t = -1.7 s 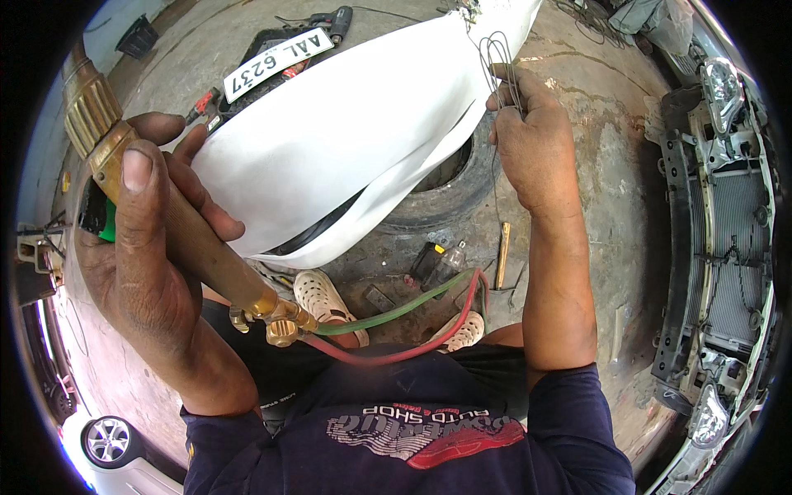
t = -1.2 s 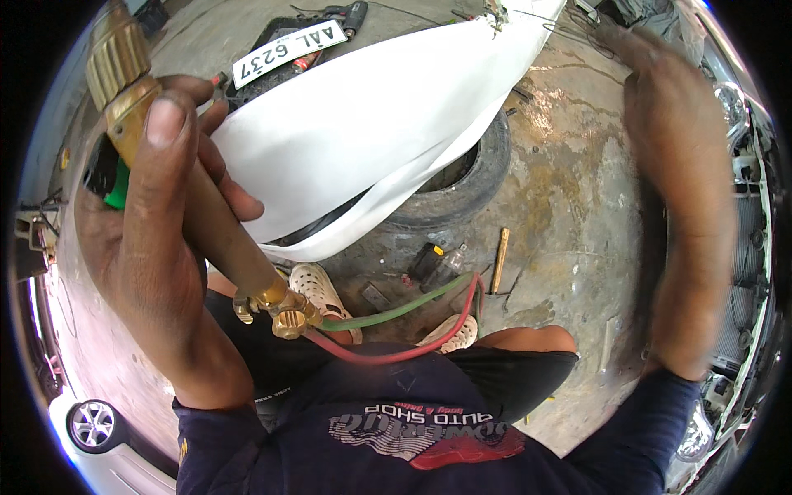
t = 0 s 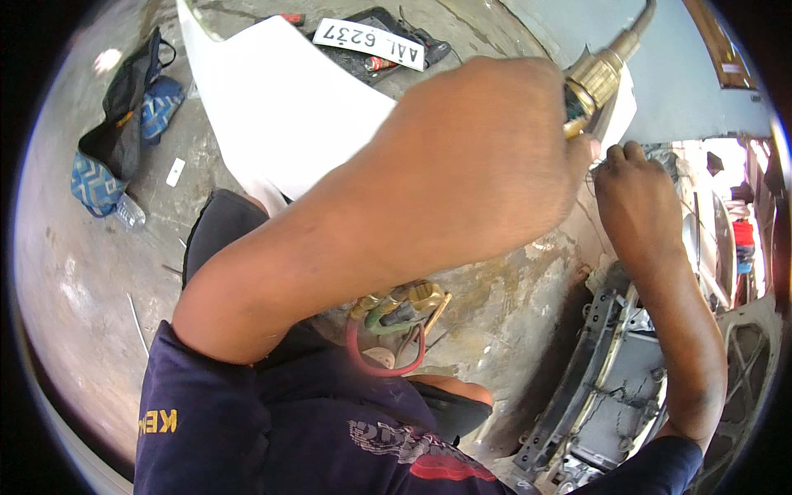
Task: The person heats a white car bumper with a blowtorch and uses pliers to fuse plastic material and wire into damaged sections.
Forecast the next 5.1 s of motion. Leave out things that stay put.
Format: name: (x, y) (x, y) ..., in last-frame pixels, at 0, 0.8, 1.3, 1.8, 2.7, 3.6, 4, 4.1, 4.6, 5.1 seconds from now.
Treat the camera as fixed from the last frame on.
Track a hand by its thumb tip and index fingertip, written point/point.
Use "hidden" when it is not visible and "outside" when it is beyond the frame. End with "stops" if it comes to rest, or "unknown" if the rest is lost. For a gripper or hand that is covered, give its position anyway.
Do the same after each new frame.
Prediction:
brass blowtorch: (579, 101) (573, 64) (569, 61) (569, 64) (578, 64) (557, 92) (543, 113) stops
green lighter: hidden hidden hidden hidden hidden (549, 99) (523, 121) (522, 118) (522, 122) (517, 119)
looped metal wire: hidden hidden hidden hidden hidden hidden (689, 57) (684, 45) (669, 32) (660, 22)
left hand: (574, 157)/(534, 126) (543, 127)/(531, 116) (565, 120)/(532, 116) (563, 119)/(531, 115) (569, 125)/(533, 119) (569, 122)/(519, 105) (563, 141)/(512, 118) (562, 141)/(512, 118) (564, 141)/(518, 117) (556, 139)/(513, 113)
right hand: (614, 185)/(616, 190) (618, 175)/(620, 175) (613, 178)/(615, 176) (611, 176)/(610, 173) (604, 177)/(604, 171) (750, 176)/(742, 126) (713, 102)/(705, 60) (711, 89)/(700, 48) (704, 73)/(690, 37) (700, 67)/(687, 31)

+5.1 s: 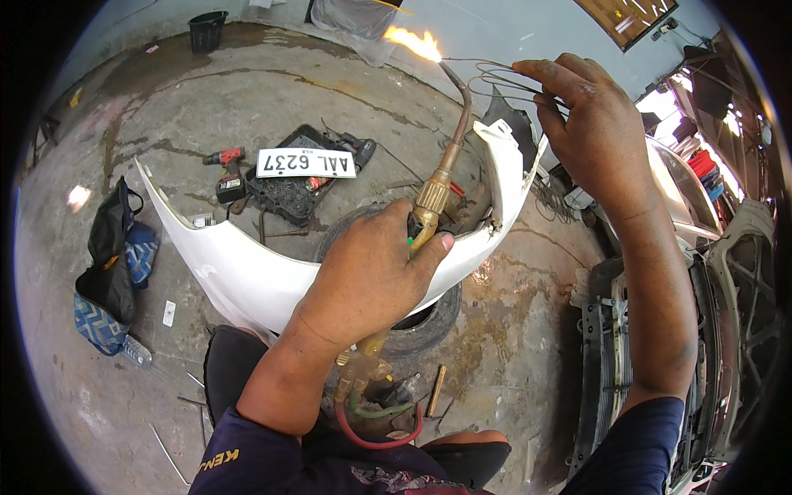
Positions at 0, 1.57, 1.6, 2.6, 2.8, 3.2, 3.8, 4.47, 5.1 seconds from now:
brass blowtorch: (424, 223) (355, 273) (358, 273) (366, 288) (370, 289) (413, 241) (414, 236) (415, 241) (421, 243)
green lighter: (410, 235) (354, 205) (361, 206) (371, 211) (374, 212) (398, 230) (397, 235) (398, 237) (403, 243)
looped metal wire: (501, 79) hidden hidden (470, 372) (489, 340) (527, 286) (499, 259) (498, 257) (499, 243)
left hand: (441, 240)/(408, 229) (410, 218)/(366, 207) (413, 222)/(371, 209) (416, 257)/(373, 240) (422, 239)/(375, 226) (460, 241)/(417, 233) (450, 246)/(418, 234) (452, 248)/(418, 237) (454, 254)/(424, 242)
right hand: (550, 97)/(528, 69) (468, 380)/(469, 380) (467, 382)/(467, 382) (472, 376)/(474, 372) (491, 351)/(491, 339) (551, 313)/(547, 282) (522, 285)/(524, 270) (521, 284)/(521, 269) (512, 276)/(515, 268)

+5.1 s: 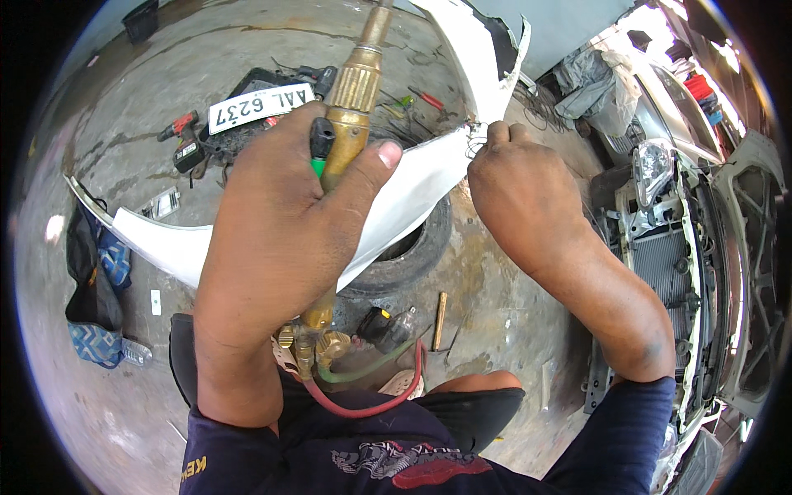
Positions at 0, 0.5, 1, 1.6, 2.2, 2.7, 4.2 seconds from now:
brass blowtorch: (345, 146) (359, 147) (329, 146) (295, 151) (525, 211) (564, 276) (484, 357)
green lighter: (319, 151) (333, 154) (302, 153) (286, 143) (567, 211) (534, 252) hidden
looped metal wire: (476, 141) (548, 205) (508, 255) (485, 282) hidden hidden hidden
left hand: (394, 151)/(354, 145) (391, 157)/(340, 128) (376, 146)/(339, 152) (365, 121)/(326, 124) (603, 221)/(560, 209) (550, 269)/(528, 259) (264, 390)/(254, 383)
right hand: (499, 182)/(502, 172) (477, 186)/(480, 169) (484, 205)/(494, 185) (477, 290)/(487, 275) (490, 336)/(492, 279) (555, 312)/(563, 299) (448, 317)/(456, 310)

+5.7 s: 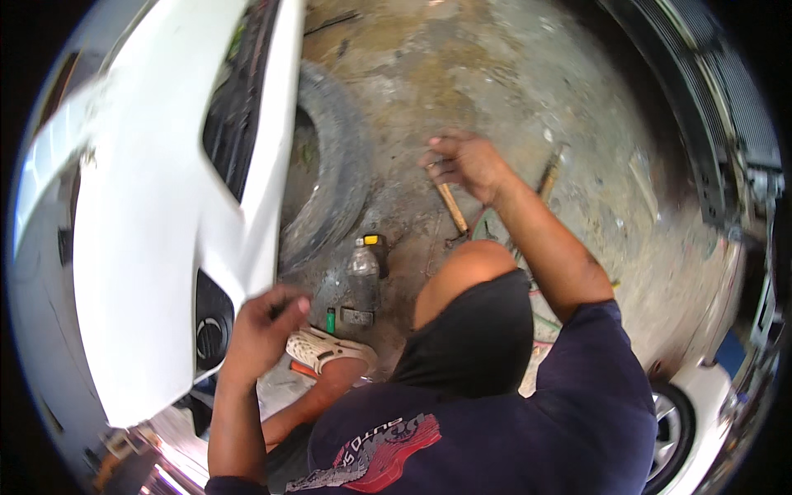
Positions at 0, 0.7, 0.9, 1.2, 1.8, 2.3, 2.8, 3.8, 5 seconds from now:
white car bumper: (167, 186) (167, 186) (167, 186) (167, 186) (167, 186) (167, 186) (167, 186) (216, 287) hidden
left hand: (310, 305)/(307, 307) (432, 102)/(432, 105) (385, 128)/(395, 121) (327, 167)/(343, 154) (390, 202)/(407, 204) (330, 316)/(337, 299) (348, 420)/(353, 424) (142, 439)/(138, 421) outside
right hand: (429, 141)/(421, 144) (503, 222)/(504, 222) (493, 249)/(490, 240) (470, 228)/(459, 213) (395, 155)/(395, 163) (399, 107)/(403, 113) (405, 18)/(407, 28) (463, 102)/(461, 108) unknown

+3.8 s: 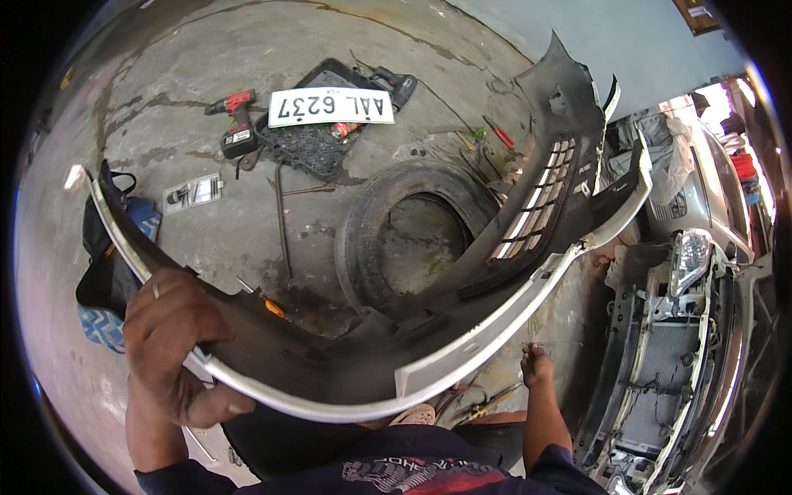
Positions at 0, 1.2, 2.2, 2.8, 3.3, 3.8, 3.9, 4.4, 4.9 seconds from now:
looped metal wire: hidden hidden hidden (708, 138) (686, 95) (637, 67) (635, 68) (629, 74) hidden
white car bumper: (464, 340) (647, 269) (569, 173) (586, 147) stops
right hand: (530, 343)/(526, 344) (620, 480)/(615, 481) (715, 274)/(711, 275) (708, 129)/(705, 131) (685, 91)/(681, 91) (650, 52)/(645, 55) (640, 44)/(635, 46) (602, 24)/(599, 28) outside

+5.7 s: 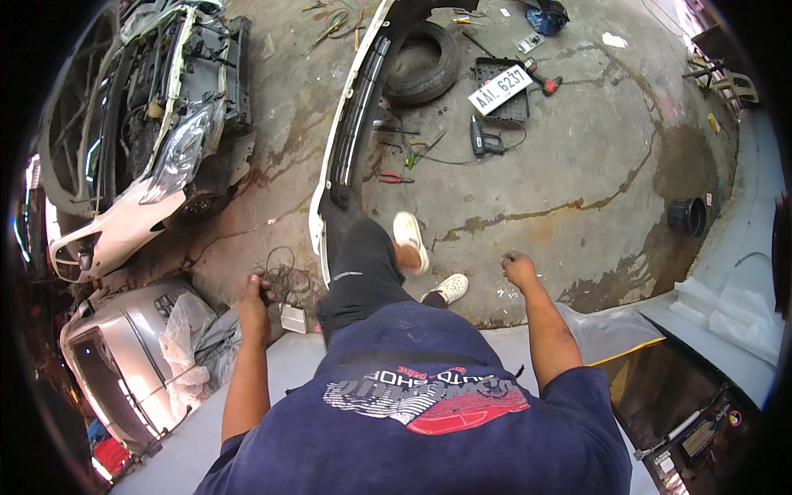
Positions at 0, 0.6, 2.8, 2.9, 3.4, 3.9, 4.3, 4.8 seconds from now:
looped metal wire: hidden (378, 230) (335, 54) (327, 42) (308, 55) (303, 87) (288, 104) (298, 81)
red-handled pliers: (394, 178) (394, 178) (350, 82) (335, 89) (310, 101) (318, 129) (317, 123) (312, 111)
left hand: (257, 274)/(266, 271) (372, 239)/(375, 244) (319, 97)/(324, 94) (314, 102)/(319, 96) (303, 120)/(308, 116) (303, 141)/(315, 145) (291, 137)/(303, 140) (294, 127)/(306, 129)
right hand: (500, 261)/(502, 259) (444, 200)/(447, 199) (363, 108)/(358, 101) (349, 112)/(352, 105) (328, 124)/(336, 112) (335, 151)/(339, 140) (341, 146)/(340, 130) (333, 137)/(334, 124)

